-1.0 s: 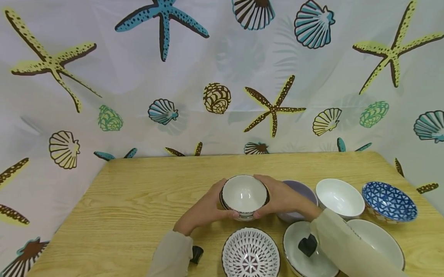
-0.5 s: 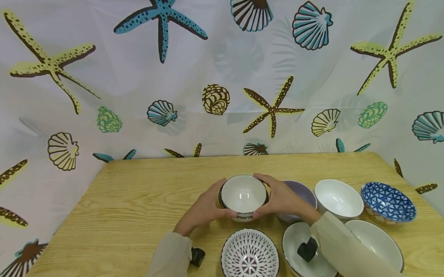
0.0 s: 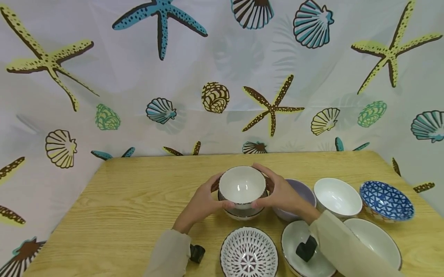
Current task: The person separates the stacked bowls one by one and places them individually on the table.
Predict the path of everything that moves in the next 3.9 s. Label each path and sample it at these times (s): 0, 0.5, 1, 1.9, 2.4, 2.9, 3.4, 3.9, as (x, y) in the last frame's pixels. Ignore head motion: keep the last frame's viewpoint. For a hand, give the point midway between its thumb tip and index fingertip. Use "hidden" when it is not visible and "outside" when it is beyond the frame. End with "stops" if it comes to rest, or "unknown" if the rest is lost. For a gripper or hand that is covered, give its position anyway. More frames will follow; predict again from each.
white bowl with brown rim: (242, 188) (243, 184) (246, 181) (263, 177) (296, 178) (327, 181) (358, 191) (396, 207)
right hand: (237, 177) (235, 177) (237, 176) (252, 173) (281, 173) (309, 176) (338, 186) (371, 200)

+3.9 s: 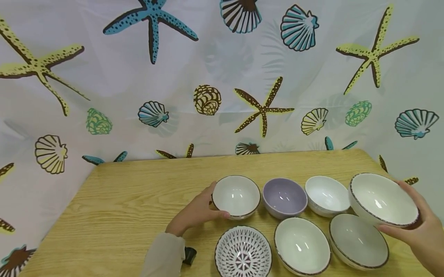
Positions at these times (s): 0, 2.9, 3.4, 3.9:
white bowl with brown rim: (382, 202) hidden hidden (409, 242)
left hand: (212, 190) (212, 189) (208, 188) (195, 180)

